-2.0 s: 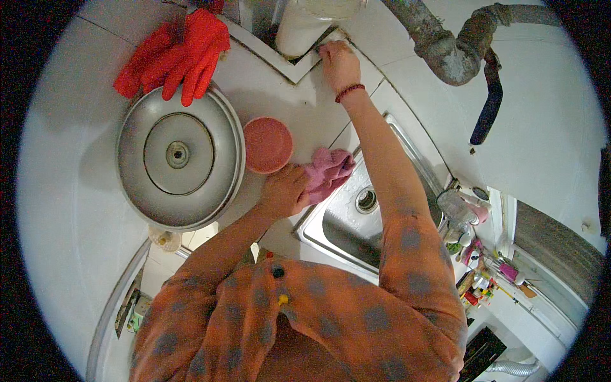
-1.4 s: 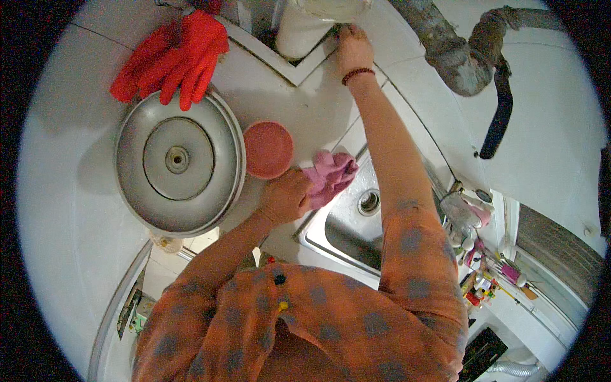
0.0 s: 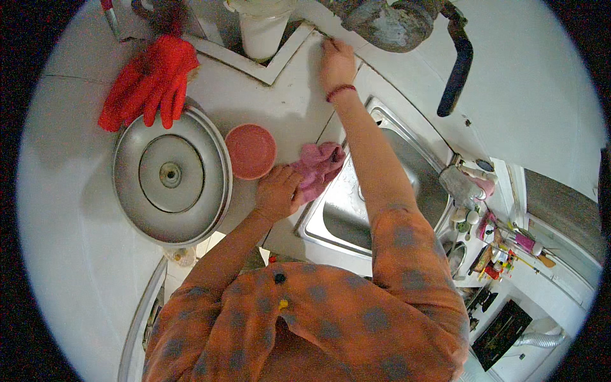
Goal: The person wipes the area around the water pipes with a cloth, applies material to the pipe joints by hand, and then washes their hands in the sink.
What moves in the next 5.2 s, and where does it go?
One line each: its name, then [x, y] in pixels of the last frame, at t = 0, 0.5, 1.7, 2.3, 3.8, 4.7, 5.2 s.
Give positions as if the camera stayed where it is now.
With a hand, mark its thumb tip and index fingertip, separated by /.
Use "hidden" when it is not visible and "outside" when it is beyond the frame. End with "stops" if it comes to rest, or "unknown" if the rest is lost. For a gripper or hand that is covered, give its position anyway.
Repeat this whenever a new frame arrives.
small soiled grey-white wipe: [325, 40] [319, 37] [312, 36] [310, 38] [355, 61] [304, 52] [304, 42]
left hand: [301, 189]/[300, 178] [300, 193]/[299, 180] [311, 114]/[309, 83] [310, 108]/[309, 78] [314, 116]/[310, 81] [304, 110]/[305, 86] [266, 102]/[265, 90]
right hand: [327, 52]/[326, 43] [327, 48]/[323, 39] [309, 57]/[304, 47] [314, 42]/[317, 38] [357, 63]/[359, 63] [309, 50]/[311, 48] [300, 51]/[302, 50]

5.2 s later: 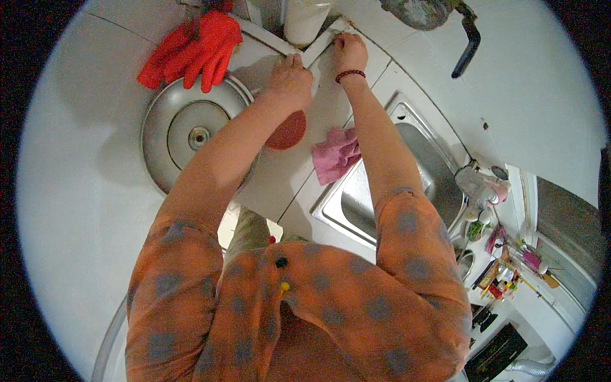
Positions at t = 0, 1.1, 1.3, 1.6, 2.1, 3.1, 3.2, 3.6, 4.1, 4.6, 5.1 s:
small soiled grey-white wipe: [339, 36] [308, 64] [279, 49] [286, 52] [279, 46] [266, 32] [272, 36] [279, 45] [276, 43] [296, 52] [281, 42]
left hand: [300, 85]/[300, 74] [289, 104]/[291, 104] [292, 103]/[289, 105] [280, 80]/[278, 77] [275, 75]/[273, 73] [267, 40]/[267, 31] [271, 41]/[270, 34] [282, 47]/[270, 44] [279, 45]/[271, 44] [295, 55]/[286, 53] [282, 45]/[272, 44]
right hand: [335, 44]/[336, 44] [314, 62]/[314, 58] [290, 56]/[282, 48] [296, 61]/[288, 51] [283, 57]/[282, 52] [327, 84]/[327, 80] [330, 88]/[331, 84] [328, 91]/[332, 85] [328, 93]/[333, 85] [323, 92]/[330, 85] [323, 94]/[329, 86]

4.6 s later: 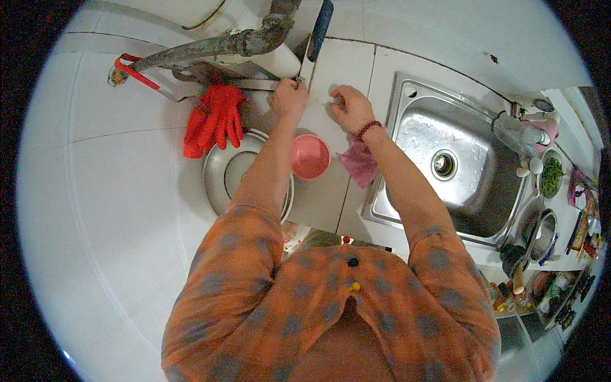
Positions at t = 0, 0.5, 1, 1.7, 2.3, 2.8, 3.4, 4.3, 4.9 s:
small soiled grey-white wipe: [299, 81] [283, 80] [267, 83] [283, 78] [307, 82] [314, 83] [306, 84] [320, 45] [324, 39]
left hand: [299, 84]/[292, 86] [284, 82]/[277, 84] [272, 83]/[267, 84] [284, 82]/[279, 81] [309, 85]/[302, 84] [307, 90]/[306, 84] [303, 114]/[298, 105] [303, 111]/[298, 103] [305, 111]/[306, 108]
right hand: [333, 106]/[336, 96] [335, 107]/[338, 98] [334, 107]/[338, 97] [337, 110]/[342, 101] [337, 110]/[343, 102] [319, 78]/[322, 76] [311, 81]/[311, 78] [329, 59]/[323, 51] [330, 49]/[327, 42]

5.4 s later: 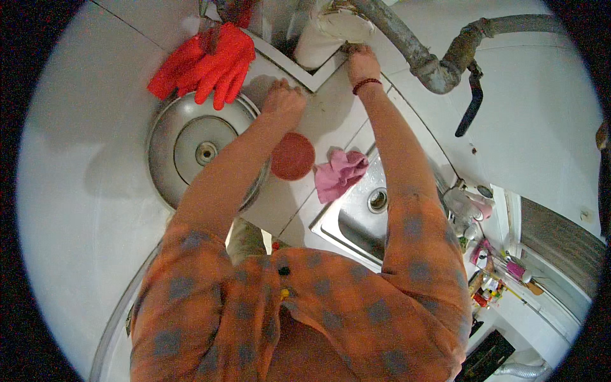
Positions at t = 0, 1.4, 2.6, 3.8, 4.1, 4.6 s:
small soiled grey-white wipe: [351, 48] [351, 50] [347, 49] [353, 47] [361, 59] [365, 59]
left hand: [292, 107]/[295, 92] [291, 106]/[293, 90] [325, 87]/[330, 76] [322, 89]/[329, 77] [324, 92]/[331, 78] [327, 92]/[337, 76]
right hand: [352, 63]/[350, 54] [342, 68]/[342, 53] [345, 65]/[349, 49] [353, 59]/[352, 49] [362, 62]/[362, 54] [370, 65]/[368, 58]

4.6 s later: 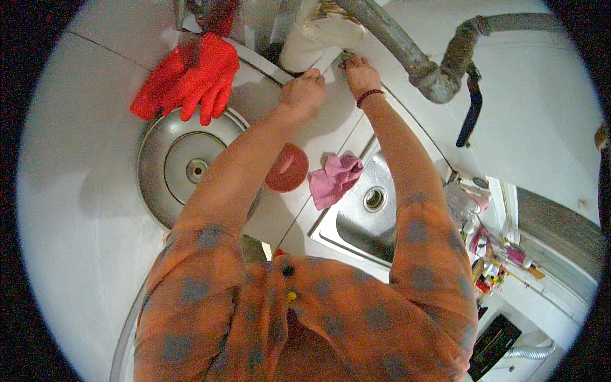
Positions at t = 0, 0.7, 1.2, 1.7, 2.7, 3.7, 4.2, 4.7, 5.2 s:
small soiled grey-white wipe: [347, 58] [338, 48] [336, 50] [331, 52] [330, 49] [329, 53] [332, 47] [336, 48] [342, 56]
right hand: [352, 64]/[349, 57] [346, 59]/[342, 51] [340, 58]/[336, 47] [339, 59]/[334, 47] [336, 61]/[335, 54] [336, 59]/[334, 48] [336, 60]/[333, 50] [336, 53]/[337, 49] [343, 57]/[345, 56]

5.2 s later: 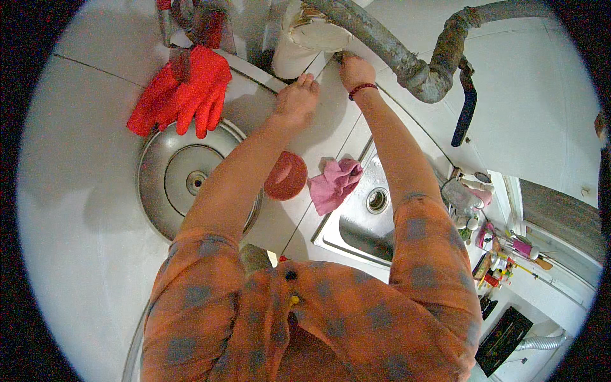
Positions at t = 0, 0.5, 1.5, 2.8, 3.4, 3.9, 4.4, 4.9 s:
small soiled grey-white wipe: [340, 58] [344, 63] [335, 48] [324, 80] [307, 61] [315, 46] [314, 40] [310, 41]
left hand: [304, 109]/[313, 82] [302, 105]/[311, 84] [305, 103]/[312, 85] [308, 104]/[316, 81] [272, 58]/[275, 47] [279, 44]/[281, 37] [281, 44]/[284, 35] [277, 45]/[278, 37]
right hand: [341, 60]/[343, 59] [348, 66]/[349, 63] [338, 60]/[334, 52] [331, 78]/[331, 75] [314, 56]/[313, 54] [318, 51]/[319, 52] [330, 39]/[334, 40] [320, 35]/[323, 31]

